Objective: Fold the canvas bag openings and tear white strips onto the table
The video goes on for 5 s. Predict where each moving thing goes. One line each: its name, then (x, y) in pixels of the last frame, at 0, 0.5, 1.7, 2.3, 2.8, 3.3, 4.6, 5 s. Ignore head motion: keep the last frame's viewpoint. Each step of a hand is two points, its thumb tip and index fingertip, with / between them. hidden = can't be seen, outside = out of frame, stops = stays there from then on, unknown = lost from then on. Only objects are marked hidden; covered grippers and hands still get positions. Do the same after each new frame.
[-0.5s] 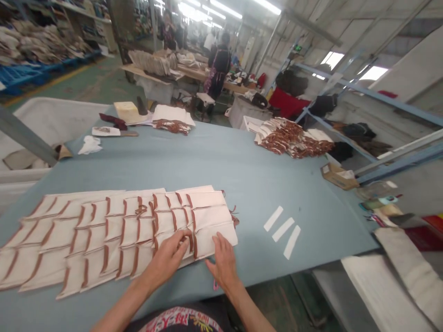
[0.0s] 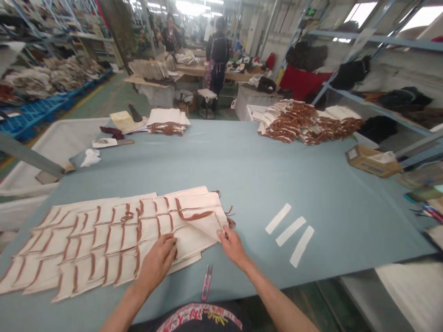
cream canvas bag with brown lining: (206, 227) (237, 226) outside outside outside outside outside outside
left hand: (178, 247)/(178, 242) (180, 238)/(180, 238) (211, 329)/outside outside outside outside outside (201, 323)/outside
right hand: (215, 232)/(218, 234) (261, 224)/(252, 225) outside outside outside (207, 324)/outside outside (217, 321)/(212, 329)

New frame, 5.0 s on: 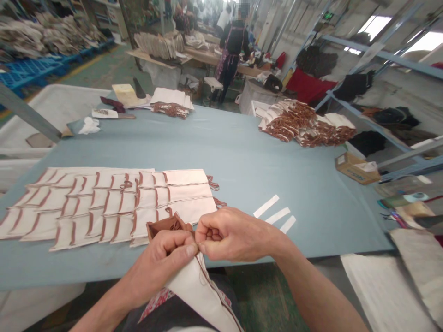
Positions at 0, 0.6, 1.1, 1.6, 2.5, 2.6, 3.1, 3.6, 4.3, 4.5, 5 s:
cream canvas bag with brown lining: (195, 279) (196, 273) (199, 250) (199, 261) (189, 280) (189, 282) (192, 284) (192, 289) (192, 303) (188, 317) (181, 327)
left hand: (199, 244)/(182, 267) (198, 238)/(178, 256) (193, 235)/(192, 255) (188, 242)/(184, 267) (173, 268)/(163, 292) (175, 267)/(165, 290) (183, 263)/(163, 289) (179, 260)/(165, 285) (184, 260)/(170, 284) (183, 267)/(168, 291) (180, 289)/(161, 314)
right hand: (210, 251)/(206, 254) (205, 240)/(206, 244) (203, 236)/(203, 236) (200, 246)/(201, 247) (194, 257)/(197, 260) (191, 260)/(195, 263) (188, 252)/(184, 260) (200, 254)/(202, 262) (192, 273)/(198, 269) (185, 292)/(201, 278) (183, 300)/(192, 294)

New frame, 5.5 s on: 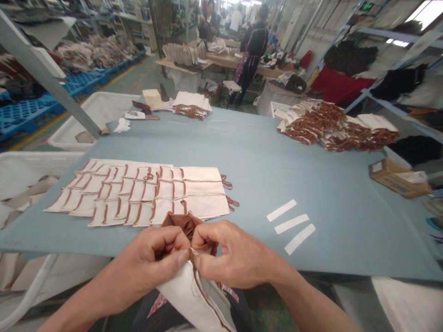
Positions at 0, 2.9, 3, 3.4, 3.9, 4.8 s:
cream canvas bag with brown lining: (192, 284) (190, 234) (194, 243) (196, 251) (199, 250) (214, 257)
pink-handled thread snips: hidden hidden hidden (215, 241) (218, 238) (253, 216)
left hand: (192, 252)/(173, 269) (179, 219)/(165, 249) (183, 220)/(170, 250) (191, 223)/(180, 256) (200, 226)/(189, 257) (224, 239)/(209, 261)

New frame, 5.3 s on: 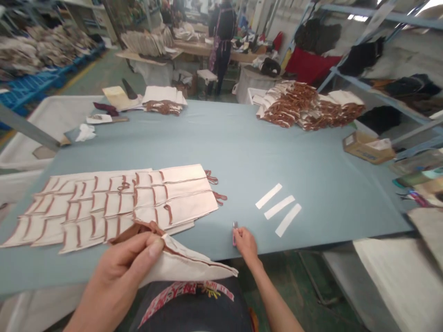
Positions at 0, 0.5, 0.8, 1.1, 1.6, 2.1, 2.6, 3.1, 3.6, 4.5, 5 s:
cream canvas bag with brown lining: (176, 258) (181, 261) (174, 261) (175, 255) (172, 253) (176, 271) (179, 282) (165, 313) (151, 318) (156, 302) (161, 286)
pink-handled thread snips: (235, 233) (221, 230) stops
left hand: (161, 241)/(150, 271) (175, 247)/(164, 281) (173, 251)/(169, 282) (175, 252)/(173, 274) (176, 250)/(180, 267) (172, 255)/(170, 273) (175, 253)/(162, 273) (159, 271)/(141, 309) (142, 273)/(121, 296) (144, 269)/(151, 279) (140, 262)/(158, 264)
right hand: (230, 226)/(233, 229) (201, 254)/(202, 251) (188, 257)/(189, 263) (187, 252)/(186, 259) (194, 248)/(191, 259) (179, 260)/(185, 263) (172, 263)/(182, 259) (152, 297)/(151, 246) (116, 325)/(171, 272) (160, 271)/(167, 277) (165, 258)/(164, 268)

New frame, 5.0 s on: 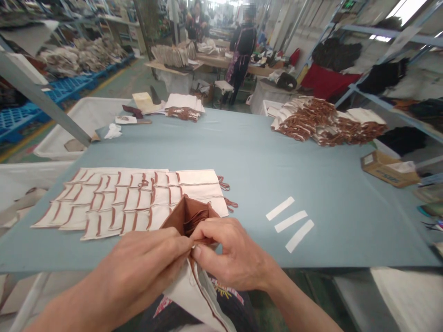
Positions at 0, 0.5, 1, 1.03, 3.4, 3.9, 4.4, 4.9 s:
cream canvas bag with brown lining: (195, 277) (195, 270) (191, 272) (190, 272) (177, 249) (205, 259) (205, 273) (220, 294)
left hand: (177, 252)/(192, 257) (177, 253)/(195, 257) (181, 254)/(168, 270) (180, 256)/(167, 270) (146, 206)/(140, 223) (192, 223)/(205, 234) (201, 235)/(205, 250) (215, 247)/(211, 265)
right hand: (196, 252)/(196, 261) (203, 254)/(201, 256) (201, 263)/(196, 270) (199, 264)/(196, 271) (222, 233)/(223, 245) (234, 239)/(233, 248) (226, 248)/(229, 244) (232, 260)/(235, 247)

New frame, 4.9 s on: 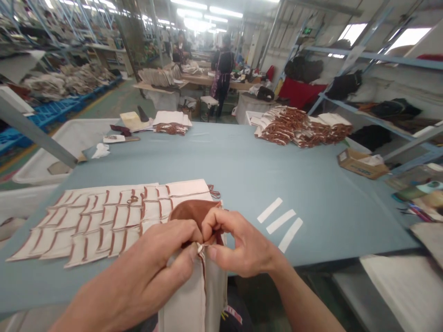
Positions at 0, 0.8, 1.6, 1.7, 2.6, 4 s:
cream canvas bag with brown lining: (196, 286) (189, 294) (182, 302) (182, 303) (188, 308) (187, 299)
left hand: (192, 246)/(191, 263) (199, 253)/(182, 271) (188, 256)/(176, 272) (187, 256)/(176, 271) (189, 260)/(178, 274) (183, 253)/(172, 262)
right hand: (207, 255)/(209, 243) (197, 260)/(203, 249) (199, 262)/(200, 266) (199, 261)/(200, 264) (207, 261)/(209, 268) (200, 259)/(204, 259)

